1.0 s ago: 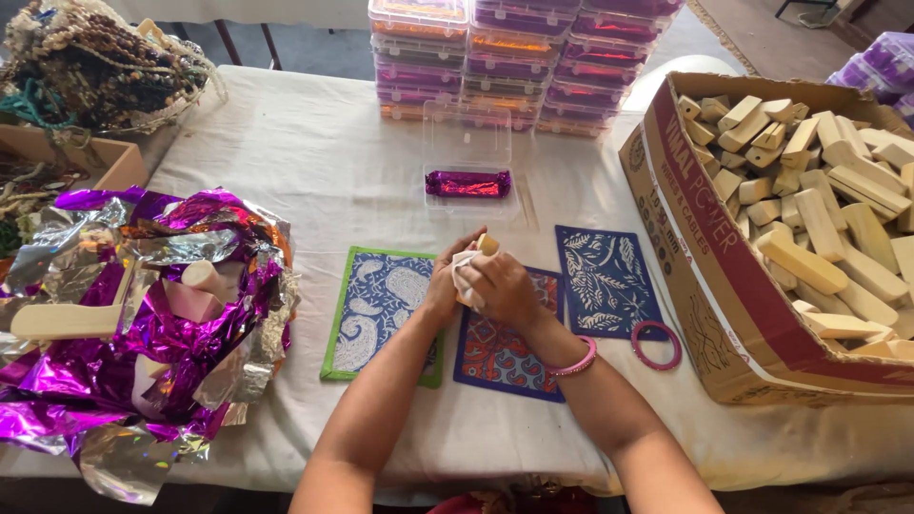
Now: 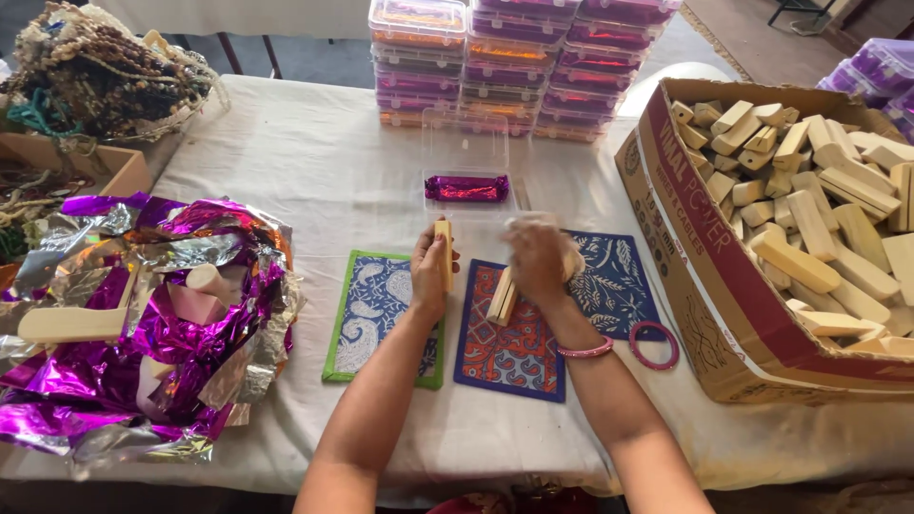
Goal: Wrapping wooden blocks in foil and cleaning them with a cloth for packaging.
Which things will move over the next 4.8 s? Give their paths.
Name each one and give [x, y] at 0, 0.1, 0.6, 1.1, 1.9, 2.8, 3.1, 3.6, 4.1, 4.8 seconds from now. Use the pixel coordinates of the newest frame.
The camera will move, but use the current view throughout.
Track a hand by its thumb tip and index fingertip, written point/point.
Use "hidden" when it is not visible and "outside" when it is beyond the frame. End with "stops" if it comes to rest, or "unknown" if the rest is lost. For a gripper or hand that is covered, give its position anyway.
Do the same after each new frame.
white cleaning cloth: [548, 243] [540, 245] [540, 245] [540, 245] [543, 232] [446, 270] [469, 241] [463, 233] [461, 243] [472, 247]
pale wooden block: [443, 253] [438, 254] [436, 254] [448, 252] [485, 277] [476, 277] [473, 277] [471, 275] hidden hidden
pale wooden block: [504, 296] [502, 304] [481, 274] [467, 257] [491, 263] hidden hidden hidden hidden hidden
left hand: [440, 238]/[444, 222] [434, 237]/[438, 221] [432, 237]/[435, 222] [452, 244]/[444, 223] [483, 293]/[478, 253] [480, 275]/[470, 257] [482, 290]/[471, 258] [481, 290]/[469, 258] [499, 270]/[499, 240] [450, 238]/[473, 230]
right hand: [515, 237]/[514, 229] [482, 273]/[482, 260] [481, 288]/[483, 266] [462, 269]/[473, 245] [524, 246]/[540, 223] [455, 276]/[452, 246] [492, 253]/[490, 237] [474, 258]/[490, 227] [482, 275]/[490, 242] [462, 295]/[455, 274]

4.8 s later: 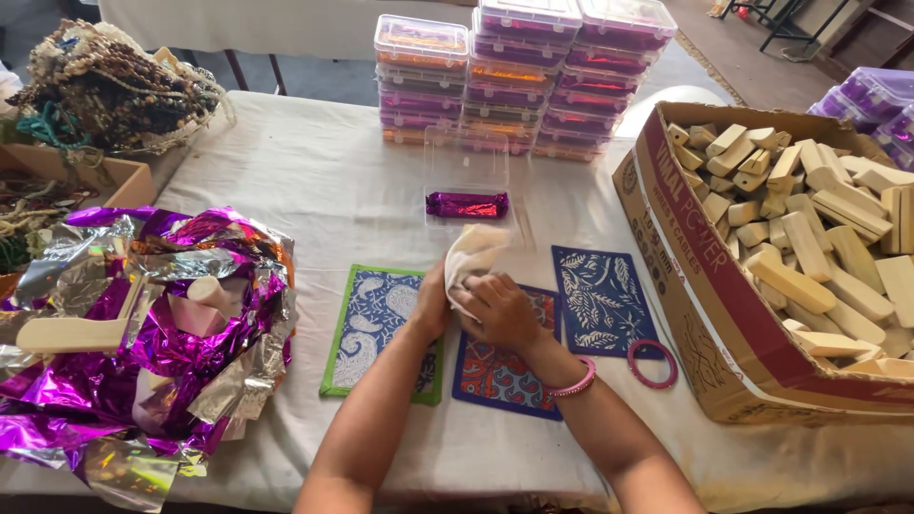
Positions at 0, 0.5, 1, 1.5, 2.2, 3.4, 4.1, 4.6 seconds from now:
white cleaning cloth: [470, 263] [506, 270] [512, 263] [521, 264] [488, 264] [493, 262] [465, 277] [489, 266]
pale wooden block: hidden [466, 259] [478, 273] [485, 273] [466, 284] [459, 267] [474, 252] [469, 296]
pale wooden block: hidden [476, 262] [485, 277] [492, 278] hidden hidden hidden hidden
left hand: [448, 253]/[470, 245] [455, 257]/[466, 248] [474, 264]/[489, 257] [476, 268]/[492, 261] [465, 261]/[482, 257] [482, 271]/[461, 237] [468, 262]/[476, 243] [474, 267]/[486, 255]
right hand: [460, 311]/[452, 290] [499, 261]/[512, 247] [504, 258]/[519, 244] [523, 244]/[534, 228] [493, 276]/[498, 253] [494, 265]/[497, 246] [455, 311]/[447, 296] [486, 267]/[492, 248]

